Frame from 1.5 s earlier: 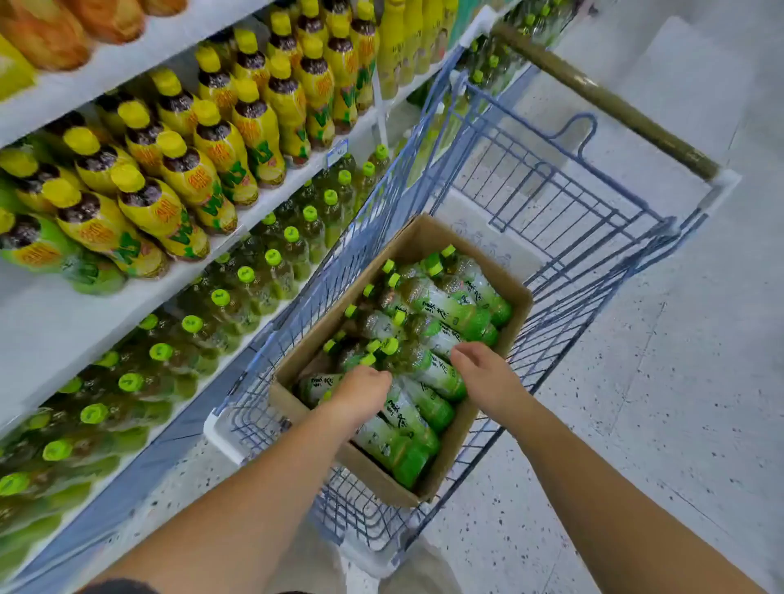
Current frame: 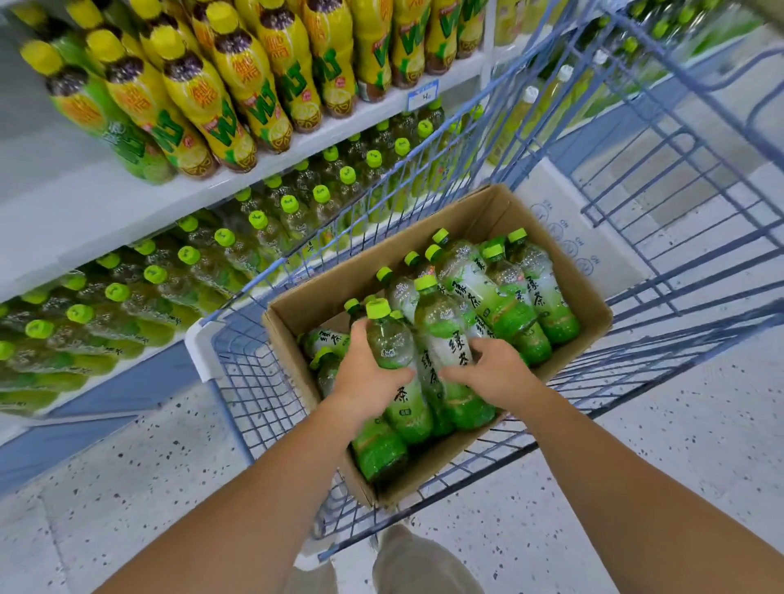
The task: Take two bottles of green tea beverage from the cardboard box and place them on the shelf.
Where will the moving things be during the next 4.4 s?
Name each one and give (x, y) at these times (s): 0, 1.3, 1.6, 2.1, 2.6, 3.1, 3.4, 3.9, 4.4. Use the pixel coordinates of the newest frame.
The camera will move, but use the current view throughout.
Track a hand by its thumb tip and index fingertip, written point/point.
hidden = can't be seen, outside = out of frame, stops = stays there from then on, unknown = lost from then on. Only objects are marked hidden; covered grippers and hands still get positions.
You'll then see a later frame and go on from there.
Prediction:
green tea bottle: (397, 370) outside outside outside outside outside outside outside outside
green tea bottle: (450, 352) outside outside outside outside outside outside outside outside
left hand: (414, 361)/(369, 312) outside outside outside outside outside outside outside outside
right hand: (440, 373)/(452, 362) outside outside outside outside outside outside outside outside

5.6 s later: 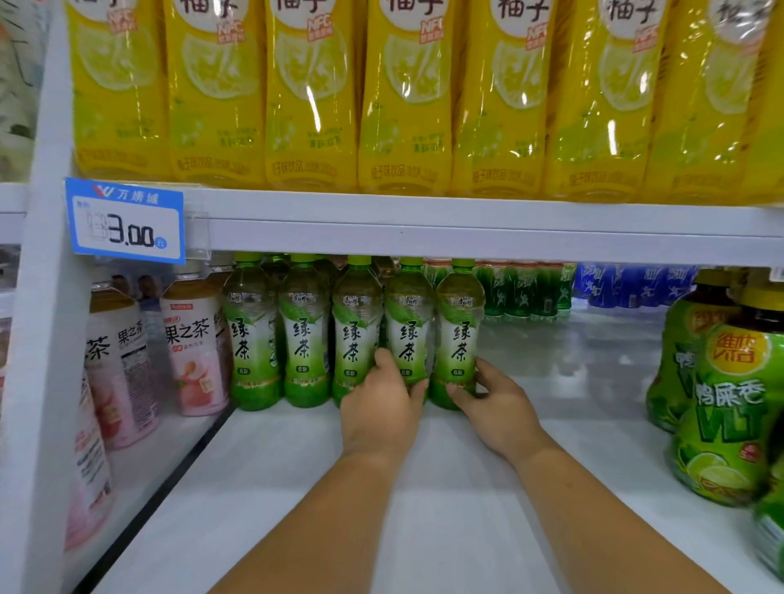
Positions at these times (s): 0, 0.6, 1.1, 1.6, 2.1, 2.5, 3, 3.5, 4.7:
green tea bottle: (457, 334) (474, 335) stops
left hand: (424, 373)/(392, 365) (407, 379)/(389, 370) (453, 429)/(438, 438) unknown
right hand: (445, 385)/(451, 358) (466, 378)/(475, 372) (547, 444)/(542, 453) unknown

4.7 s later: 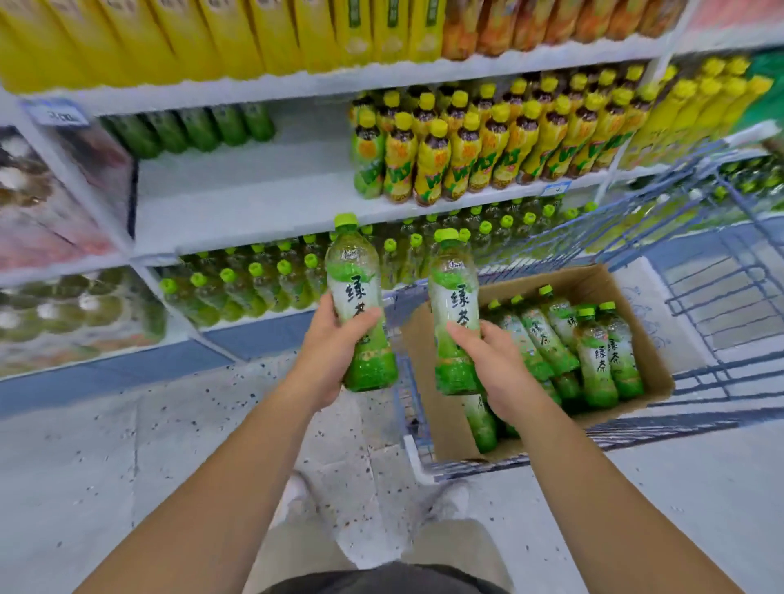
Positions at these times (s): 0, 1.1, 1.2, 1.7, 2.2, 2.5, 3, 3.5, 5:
green tea bottle: (358, 303) (245, 204) (249, 192) (251, 155) (266, 136) (275, 117) (283, 91) (281, 90) (295, 111)
green tea bottle: (454, 311) (275, 186) (274, 182) (291, 158) (301, 140) (309, 119) (314, 92) (313, 88) (297, 110)
left hand: (382, 311)/(366, 290) (245, 210)/(231, 187) (249, 203)/(235, 181) (264, 173)/(250, 150) (275, 168)/(263, 159) (286, 147)/(276, 142) (291, 118)/(281, 124) (292, 117)/(277, 124) (256, 159)/(259, 159)
right hand: (446, 322)/(441, 321) (270, 201)/(274, 194) (271, 198)/(275, 192) (286, 173)/(293, 159) (300, 166)/(303, 153) (308, 143)/(313, 131) (313, 115)/(317, 105) (313, 114)/(312, 105) (312, 154)/(314, 152)

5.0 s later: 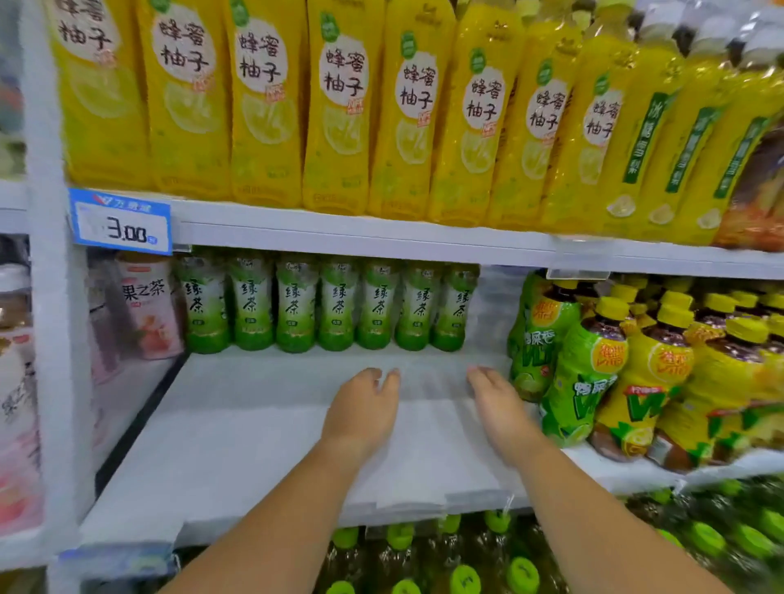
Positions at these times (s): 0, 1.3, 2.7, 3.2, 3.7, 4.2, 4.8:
green tea bottle: hidden hidden outside hidden hidden hidden (164, 407)
green tea bottle: hidden hidden outside outside hidden outside (347, 421)

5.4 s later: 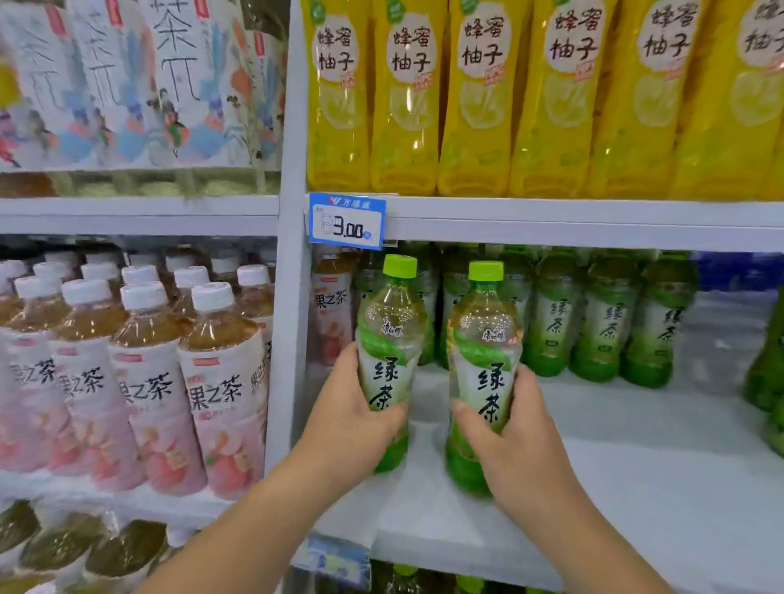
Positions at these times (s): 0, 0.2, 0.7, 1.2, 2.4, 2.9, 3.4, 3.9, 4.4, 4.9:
green tea bottle: (388, 361) (376, 365) (377, 346) (373, 316) (374, 312) (384, 337) stops
green tea bottle: (481, 375) (483, 377) (461, 357) (429, 319) (424, 315) (431, 338) stops
left hand: (408, 408)/(399, 352) (402, 403)/(390, 358) (399, 395)/(377, 373) (384, 365)/(374, 350) (384, 374)/(369, 363) (376, 378)/(378, 371) (400, 407)/(388, 411) (693, 320)/(581, 372) unknown
right hand: (453, 403)/(477, 370) (454, 399)/(480, 369) (440, 411)/(460, 378) (416, 361)/(432, 340) (409, 375)/(422, 353) (427, 380)/(443, 369) (498, 427)/(493, 436) outside unknown

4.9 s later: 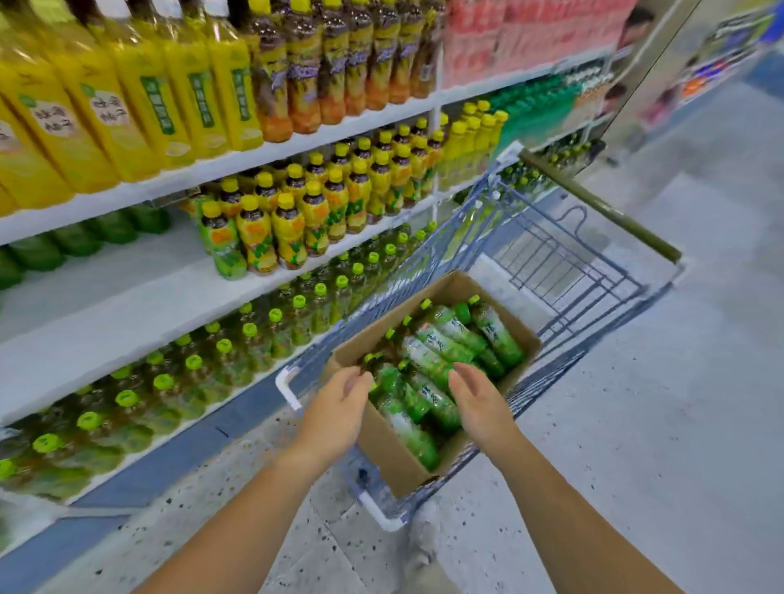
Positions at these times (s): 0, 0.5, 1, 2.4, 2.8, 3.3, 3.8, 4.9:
green tea bottle: (423, 359) (423, 359) (426, 355) (433, 358) (420, 354) (382, 331) (255, 357) outside
green tea bottle: (441, 342) (441, 342) (440, 343) (454, 363) (463, 353) (460, 320) (341, 315) (70, 316)
left hand: (372, 366)/(368, 361) (439, 350)/(425, 356) (425, 353)/(421, 364) (446, 358)/(429, 351) (436, 357)/(415, 346) (401, 343)/(375, 315) (279, 382)/(223, 337) outside
right hand: (454, 368)/(455, 359) (486, 344)/(484, 341) (450, 341)/(453, 336) (459, 378)/(450, 377) (464, 371)/(455, 366) (451, 345)/(446, 333) (329, 355)/(331, 331) (69, 353)/(70, 326)

